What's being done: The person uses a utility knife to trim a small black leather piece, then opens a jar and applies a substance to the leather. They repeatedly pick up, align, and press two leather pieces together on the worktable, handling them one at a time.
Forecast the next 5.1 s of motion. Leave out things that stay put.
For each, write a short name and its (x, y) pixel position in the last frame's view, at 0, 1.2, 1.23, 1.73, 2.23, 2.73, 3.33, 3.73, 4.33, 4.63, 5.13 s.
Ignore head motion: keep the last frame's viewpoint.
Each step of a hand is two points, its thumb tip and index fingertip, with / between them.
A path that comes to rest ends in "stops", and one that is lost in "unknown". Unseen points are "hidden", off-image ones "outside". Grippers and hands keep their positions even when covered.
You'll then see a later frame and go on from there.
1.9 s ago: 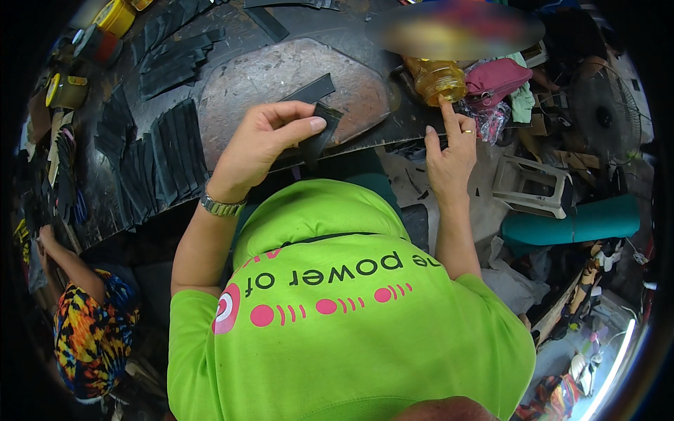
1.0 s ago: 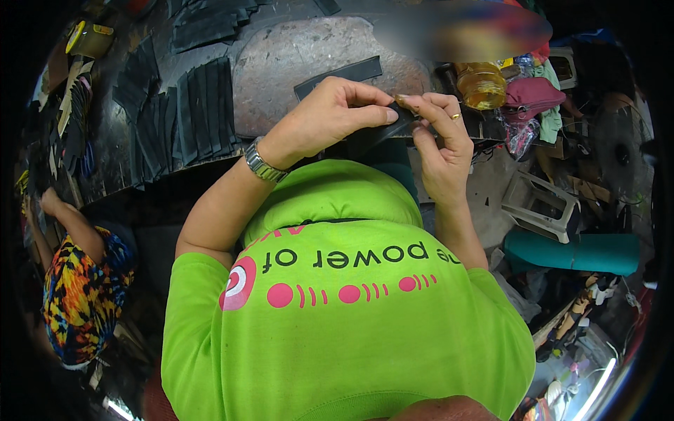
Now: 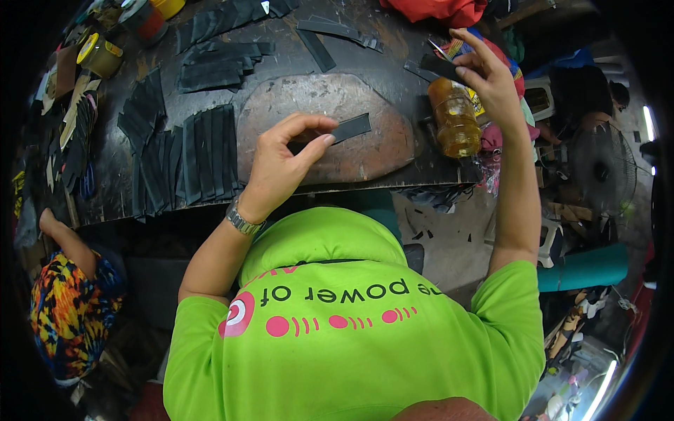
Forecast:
black leather strip: (442, 68) (420, 74) (420, 74) (420, 74) (420, 74) (420, 74) (420, 74) (420, 74) (420, 74) (420, 74) hidden
black leather strip: (316, 49) hidden hidden (300, 40) (308, 114) (312, 123) (320, 141) (321, 143) (320, 149) (317, 137) (399, 92)
left hand: (328, 141)/(332, 126) (318, 147)/(311, 142) (311, 148)/(306, 143) (300, 144)/(306, 135) (294, 104)/(312, 93) (303, 107)/(310, 95) (328, 123)/(334, 115) (328, 126)/(334, 119) (324, 131)/(336, 124) (315, 120)/(324, 114) (315, 113)/(318, 85)
right hand: (457, 71)/(451, 33) (318, 54)/(295, 26) (318, 53)/(294, 25) (317, 44)/(299, 19) (327, 130)/(339, 77) (337, 133)/(355, 79) (354, 117)/(341, 94) (355, 120)/(342, 101) (357, 127)/(342, 116) (366, 137)/(364, 116) (407, 96)/(427, 46)

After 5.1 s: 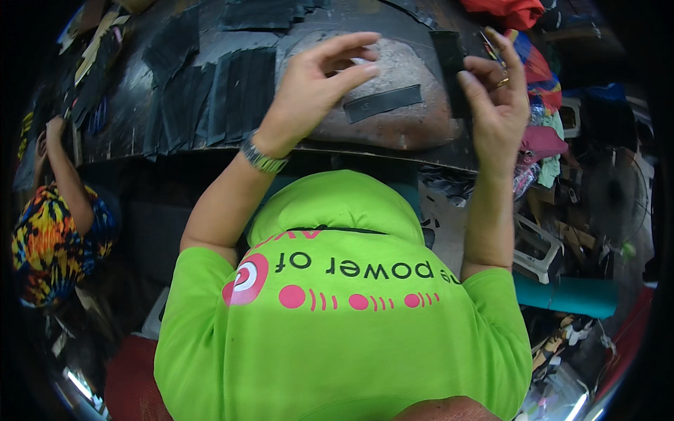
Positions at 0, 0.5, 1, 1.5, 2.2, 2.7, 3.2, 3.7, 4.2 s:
black leather strip: (383, 103) (383, 103) (383, 103) (383, 103) (383, 103) (385, 103) (381, 105) (384, 104) (389, 123)
black leather strip: (452, 72) (499, 64) (481, 67) (481, 68) (471, 61) stops
left hand: (370, 70)/(375, 44) (342, 103)/(346, 90) (337, 107)/(343, 96) (339, 110)/(345, 99) (338, 99)/(344, 85) (347, 114)/(350, 100) (356, 112)/(359, 99) (358, 108)/(356, 95) (392, 115)/(394, 103)
right hand: (463, 76)/(491, 35) (506, 67)/(501, 34) (491, 77)/(482, 41) (490, 85)/(482, 47) (487, 95)/(503, 57) (428, 124)/(445, 76) (406, 109)/(413, 57) (436, 145)/(435, 123) (472, 163)/(487, 142)

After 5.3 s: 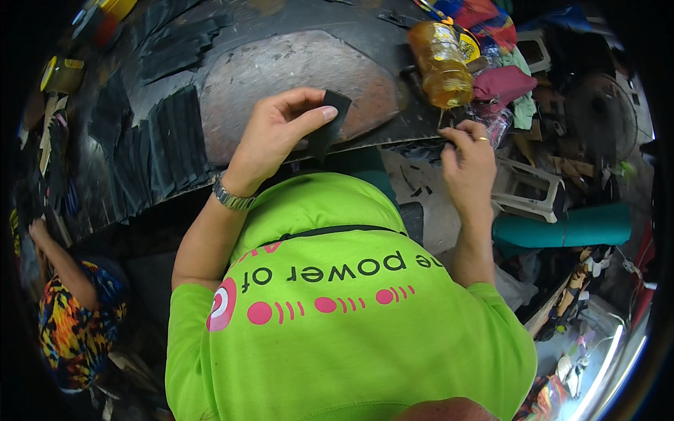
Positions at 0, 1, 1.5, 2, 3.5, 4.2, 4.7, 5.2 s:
black leather strip: (327, 124) (332, 122) (332, 123) (392, 138) (426, 153) (406, 145) (387, 133) (385, 131)
amber glue jar: (440, 65) (450, 71) (448, 75) (456, 71) (452, 65) (450, 65) (442, 59) (452, 55)
left hand: (330, 113)/(330, 101) (335, 114)/(339, 107) (335, 114)/(338, 103) (383, 146)/(385, 131) (422, 153)/(426, 144) (416, 142)/(412, 129) (393, 130)/(397, 124) (390, 131)/(393, 125)
right hand: (452, 142)/(450, 120) (450, 99)/(503, 59) (445, 109)/(503, 68) (459, 92)/(515, 48) (449, 93)/(505, 53) (443, 100)/(503, 60) (432, 98)/(496, 59) (449, 75)/(511, 43)

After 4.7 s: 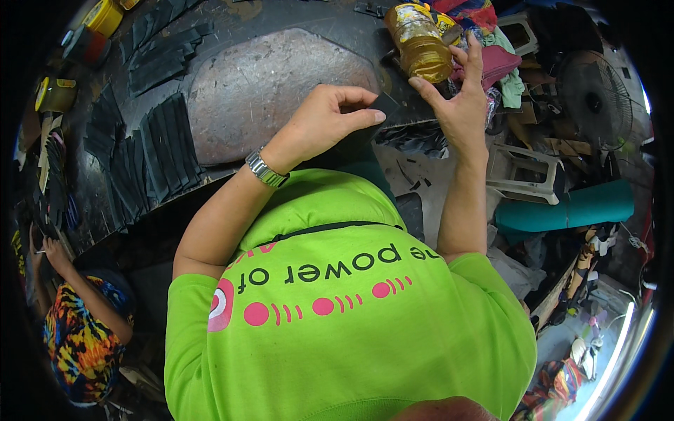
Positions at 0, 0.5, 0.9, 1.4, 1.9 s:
amber glue jar: (418, 43) (428, 38) (426, 34) (427, 30) (421, 27)
right hand: (412, 82)/(472, 37) (427, 58)/(485, 19) (428, 44)/outside (434, 28)/outside (429, 25)/outside

